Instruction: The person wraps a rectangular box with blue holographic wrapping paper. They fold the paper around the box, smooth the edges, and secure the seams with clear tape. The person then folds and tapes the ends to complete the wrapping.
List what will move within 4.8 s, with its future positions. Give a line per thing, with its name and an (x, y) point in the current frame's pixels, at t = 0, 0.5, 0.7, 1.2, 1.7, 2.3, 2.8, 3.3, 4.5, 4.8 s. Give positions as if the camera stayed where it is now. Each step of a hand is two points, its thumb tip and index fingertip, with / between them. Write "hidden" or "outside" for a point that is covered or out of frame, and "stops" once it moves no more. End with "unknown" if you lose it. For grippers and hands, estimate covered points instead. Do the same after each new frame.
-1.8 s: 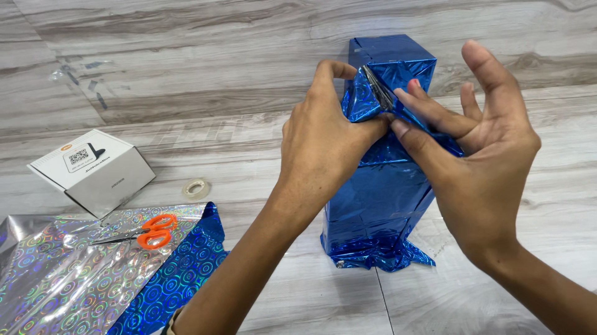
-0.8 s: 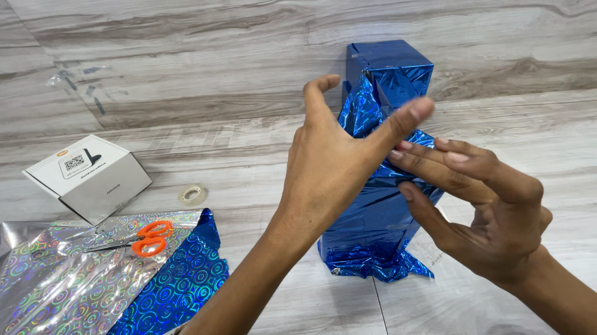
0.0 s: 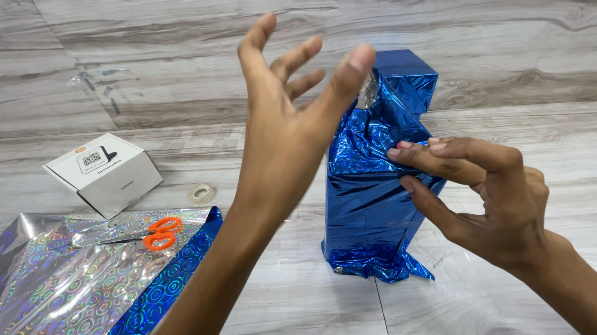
left hand: (361, 70)/(266, 20) (351, 144)/(342, 142) (354, 150)/(347, 145) (346, 141)/(356, 144) (378, 125)/(367, 92) (388, 111)/(388, 124) (385, 40)/(384, 50) (395, 81)/(399, 74) (402, 147)/(397, 130) (400, 167)/(401, 145)
right hand: (405, 176)/(442, 143) (405, 171)/(410, 150) (403, 173)/(397, 151) (385, 183)/(377, 150) (370, 187)/(365, 156) (367, 179)/(363, 158) (370, 180)/(364, 157) (366, 173)/(362, 150) (391, 158)/(443, 98) (390, 163)/(411, 111)

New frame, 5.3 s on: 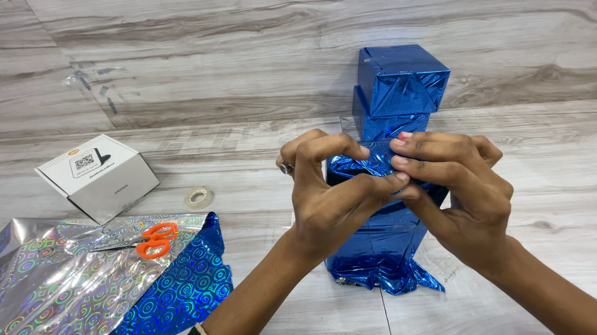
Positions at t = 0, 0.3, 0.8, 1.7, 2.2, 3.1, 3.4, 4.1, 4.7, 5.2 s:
long box wrapped in blue holographic paper: (383, 214) (384, 217) (378, 208) (377, 205) (376, 206) (379, 206) (381, 204) (381, 189) (429, 306) (413, 301)
left hand: (412, 196)/(399, 184) (407, 205)/(394, 196) (401, 153)/(400, 147) (390, 183)/(394, 150) (389, 184)/(393, 151) (394, 184)/(400, 150) (391, 173)/(395, 148) (375, 145)/(330, 100) (423, 237)/(405, 234) (409, 245)/(391, 238)
right hand: (394, 185)/(401, 167) (394, 181)/(403, 175) (388, 171)/(398, 171) (382, 181)/(395, 153) (411, 175)/(427, 147) (398, 178)/(412, 166) (390, 185)/(401, 178) outside/(584, 309) outside outside

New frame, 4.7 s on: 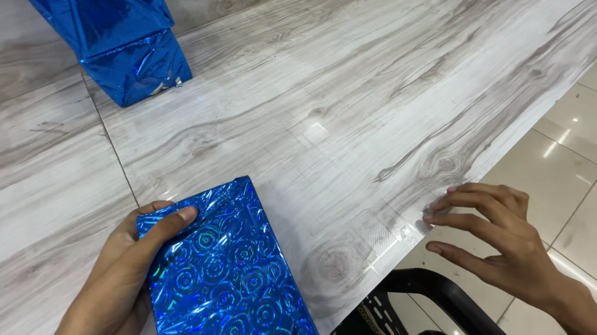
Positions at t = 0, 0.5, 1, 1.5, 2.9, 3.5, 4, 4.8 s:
long box wrapped in blue holographic paper: (229, 274) (226, 270) (232, 277) (235, 275) (242, 276) (243, 278) (245, 280) (247, 283)
small piece of clear tape: (422, 223) (422, 223) (422, 223) (422, 223) (424, 210) (433, 209) (438, 212) (434, 216)
left hand: (188, 212)/(185, 210) (192, 221)/(183, 217) (196, 225)/(190, 222) (195, 222)/(193, 220) (200, 219)/(197, 216) (200, 218)/(198, 216) (198, 220)/(195, 215) (200, 218)/(200, 216)
right hand: (434, 252)/(432, 221) (457, 214)/(469, 199) (449, 224)/(459, 216) (452, 233)/(439, 210) (443, 212)/(435, 209) (450, 215)/(445, 212) (457, 215)/(467, 179) (448, 222)/(449, 223)

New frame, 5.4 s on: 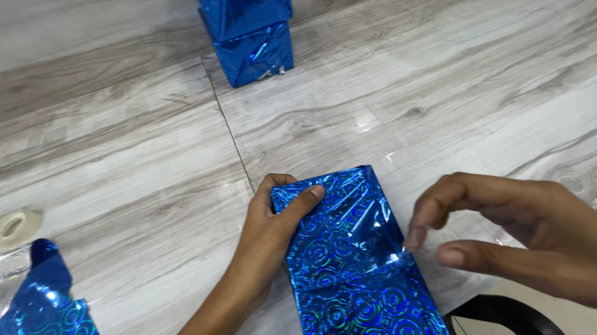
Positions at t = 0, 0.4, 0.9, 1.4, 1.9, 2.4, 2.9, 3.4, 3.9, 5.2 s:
long box wrapped in blue holographic paper: (356, 263) (357, 266) (353, 260) (350, 261) (354, 258) (345, 258) (354, 258) (356, 258) (355, 257) (302, 229)
small piece of clear tape: (399, 254) (335, 197) (328, 183) (344, 204) (334, 192) (327, 195) (333, 188) (336, 186) (333, 183) hidden
left hand: (317, 191)/(306, 189) (315, 189)/(302, 187) (313, 189)/(302, 190) (315, 193)/(303, 192) (313, 188)/(303, 189) (313, 191)/(302, 189) (313, 190)/(303, 189) (313, 190)/(304, 190) (314, 188)/(308, 191) (221, 149)/(197, 140)
right hand: (448, 259)/(429, 228) (336, 217)/(335, 191) (338, 214)/(331, 179) (350, 217)/(345, 196) (329, 202)/(338, 191) (327, 214)/(322, 191) (334, 209)/(334, 179) (338, 199)/(331, 170) (331, 185)/(341, 176) (329, 196)/(322, 167)

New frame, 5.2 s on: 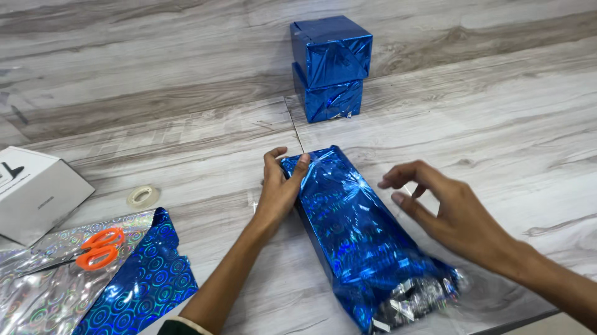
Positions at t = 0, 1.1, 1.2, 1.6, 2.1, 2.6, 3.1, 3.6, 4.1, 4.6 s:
long box wrapped in blue holographic paper: (359, 233) (324, 188) (318, 180) (316, 184) (316, 185) (314, 187) (312, 188) (310, 188) (310, 186) (304, 191)
left hand: (307, 158)/(284, 150) (326, 265)/(320, 209) (298, 230)/(287, 177) (282, 221)/(270, 183) (273, 229)/(266, 186) (263, 226)/(255, 182) (290, 229)/(251, 182) (259, 239)/(263, 194) (266, 241)/(250, 191) (249, 251)/(251, 187)
right hand: (394, 199)/(390, 177) (410, 251)/(370, 225) (383, 216)/(355, 196) (321, 203)/(300, 187) (328, 199)/(309, 187) (327, 197)/(312, 183) (324, 218)/(303, 200) (328, 257)/(317, 245) (324, 254)/(312, 244) (325, 258)/(307, 213)

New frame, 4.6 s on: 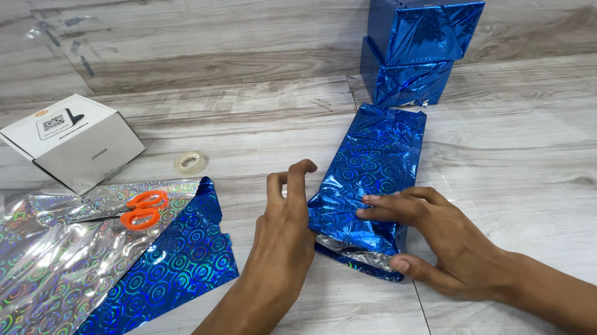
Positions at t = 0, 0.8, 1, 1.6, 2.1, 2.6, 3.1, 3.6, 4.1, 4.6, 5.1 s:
left hand: (294, 236)/(308, 165) (322, 206)/(302, 177) (326, 211)/(307, 177) (360, 250)/(376, 237) (352, 251)/(381, 237) (376, 274)/(394, 266) (398, 264)/(393, 218) (399, 297)/(406, 290) (406, 290)/(408, 263) (407, 292)/(403, 258) (402, 296)/(409, 286)
right hand: (388, 262)/(374, 205) (412, 244)/(396, 220) (428, 231)/(390, 221) (430, 223)/(423, 176) (400, 226)/(412, 177) (401, 235)/(414, 150) (443, 219)/(420, 164) (428, 228)/(428, 231) (429, 223)/(412, 195) (414, 231)/(398, 184) (391, 227)/(407, 149)

